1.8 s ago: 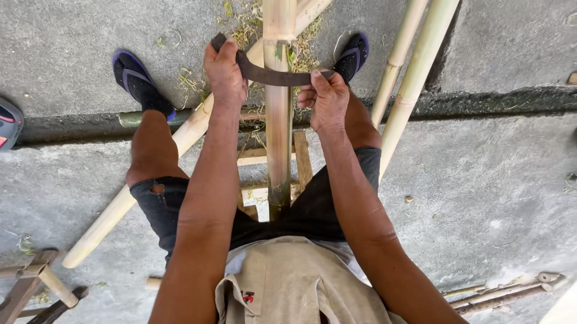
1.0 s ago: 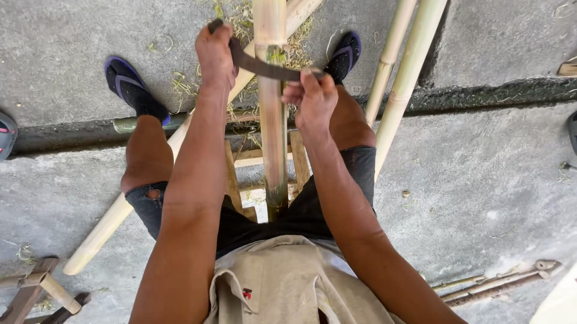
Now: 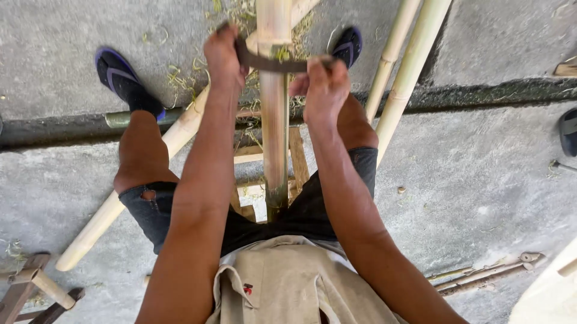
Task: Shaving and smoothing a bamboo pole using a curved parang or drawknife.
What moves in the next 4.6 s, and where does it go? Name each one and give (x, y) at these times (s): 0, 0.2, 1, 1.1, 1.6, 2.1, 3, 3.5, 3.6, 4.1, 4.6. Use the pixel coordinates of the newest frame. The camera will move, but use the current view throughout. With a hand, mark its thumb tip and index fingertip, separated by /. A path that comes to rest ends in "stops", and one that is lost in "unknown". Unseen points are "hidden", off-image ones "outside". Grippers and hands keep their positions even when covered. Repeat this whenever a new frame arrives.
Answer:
curved dark parang knife: (267, 64) (271, 86) (265, 69) (267, 75) (268, 68) (267, 66) (263, 74) (263, 71) (266, 83) (260, 63) (258, 88)
left hand: (233, 41)/(234, 49) (233, 42)/(238, 45) (236, 28)/(234, 32) (236, 30)/(234, 31) (240, 35)/(237, 38) (238, 26)/(235, 25) (237, 29)/(235, 29) (233, 30)/(233, 33) (231, 31)/(231, 32) (233, 16)/(226, 9) (225, 62)/(213, 58)
right hand: (313, 68)/(311, 69) (315, 79)/(313, 77) (317, 74)/(312, 75) (317, 80)/(314, 80) (318, 82)/(315, 84) (316, 78)/(312, 78) (316, 83)/(314, 85) (311, 81)/(308, 84) (312, 81)/(310, 83) (309, 78)/(305, 80) (291, 96)/(291, 88)

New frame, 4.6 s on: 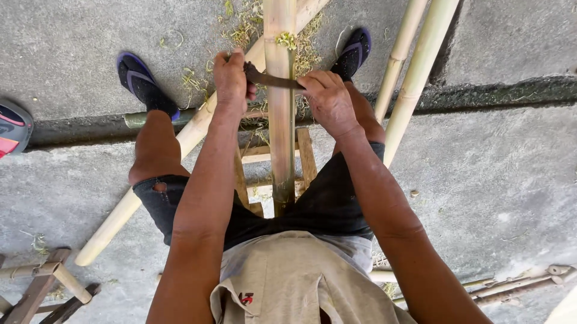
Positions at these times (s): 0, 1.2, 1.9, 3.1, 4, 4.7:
curved dark parang knife: (269, 80) (255, 40) (273, 47) (262, 38) (246, 35) (243, 34)
left hand: (238, 54)/(226, 50) (240, 74)/(242, 79) (253, 65)/(244, 69) (252, 53)/(249, 57) (250, 48)/(250, 52) (250, 38)/(250, 42)
right hand: (302, 88)/(302, 79) (306, 16)/(305, 7) (300, 31)/(301, 28) (266, 134)/(291, 113) (264, 130)/(288, 112) (264, 129)/(289, 111)

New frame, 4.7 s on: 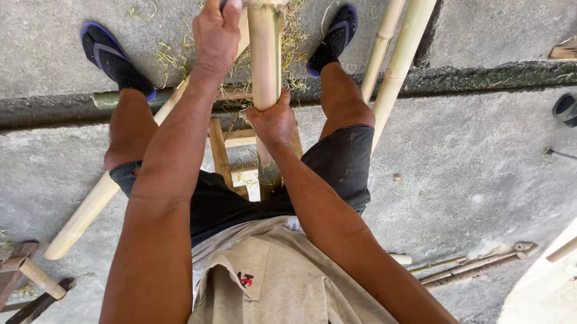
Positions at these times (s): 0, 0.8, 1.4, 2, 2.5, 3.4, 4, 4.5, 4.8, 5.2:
curved dark parang knife: (231, 3) outside outside outside outside outside outside outside outside outside
left hand: (238, 6)/(237, 12) (247, 7)/(248, 17) (240, 1)/(242, 15) (243, 2)/(245, 20) (247, 5)/(246, 17) (260, 14)/(251, 20) (251, 7)/(246, 18) (252, 4)/(247, 18) outside/(252, 11) (253, 4)/(251, 19)

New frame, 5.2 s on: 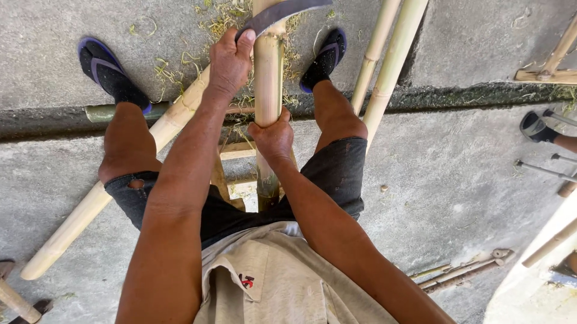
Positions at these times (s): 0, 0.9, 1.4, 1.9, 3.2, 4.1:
curved dark parang knife: (274, 14) (284, 29) (272, 18) (281, 22) (266, 19) (266, 18)
left hand: (252, 33)/(249, 46) (254, 31)/(251, 43) (258, 35)/(250, 46) (265, 34)/(254, 41) (255, 32)/(248, 44) (253, 29)/(248, 43)

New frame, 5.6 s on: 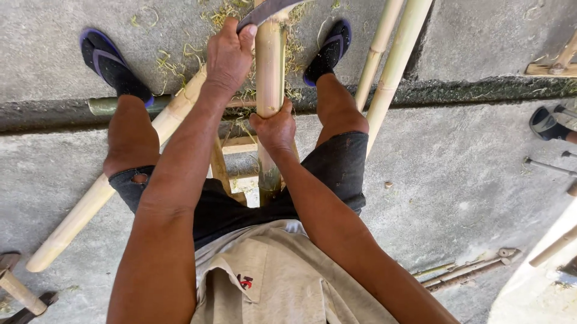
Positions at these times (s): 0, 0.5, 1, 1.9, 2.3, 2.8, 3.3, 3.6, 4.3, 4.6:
curved dark parang knife: (267, 9) (279, 14) (279, 13) (278, 15) (267, 3) (281, 38) (281, 39) (281, 41) (284, 34) (286, 30)
thick shaved bamboo pole: (270, 90) (270, 90) (272, 90) (273, 92) (273, 89) (278, 82) stops
left hand: (252, 24)/(246, 34) (256, 21)/(248, 32) (257, 34)/(250, 38) (253, 31)/(248, 32) (253, 17)/(246, 23) (254, 64)/(252, 50) (242, 45)/(246, 30) (244, 42)/(247, 35) (250, 28)/(249, 24) (247, 36)/(252, 28)
right hand: (257, 115)/(282, 98) (257, 117)/(284, 100) (257, 116)/(279, 100) (256, 116)/(281, 98) (257, 115)/(280, 97) (306, 57)/(298, 64) (313, 12)/(314, 22) (315, 10)/(315, 17) (318, 2)/(319, 8) (319, 2)/(318, 9)

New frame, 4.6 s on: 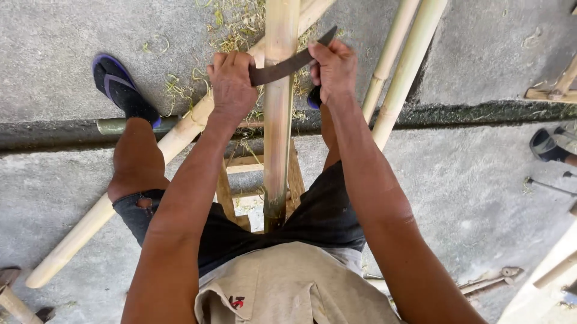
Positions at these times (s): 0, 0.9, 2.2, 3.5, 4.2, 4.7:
curved dark parang knife: (285, 67) (284, 76) (281, 33) (196, 122) (206, 117) (209, 120)
left hand: (248, 73)/(252, 66) (251, 81)/(254, 68) (243, 37)/(246, 35) (216, 164)/(214, 151) (219, 159)/(219, 147) (221, 161)/(221, 150)
right hand: (315, 43)/(315, 49) (311, 50)/(308, 59) (319, 10)/(316, 22) (266, 52)/(271, 11) (298, 19)/(300, 10) (317, 40)/(313, 45)

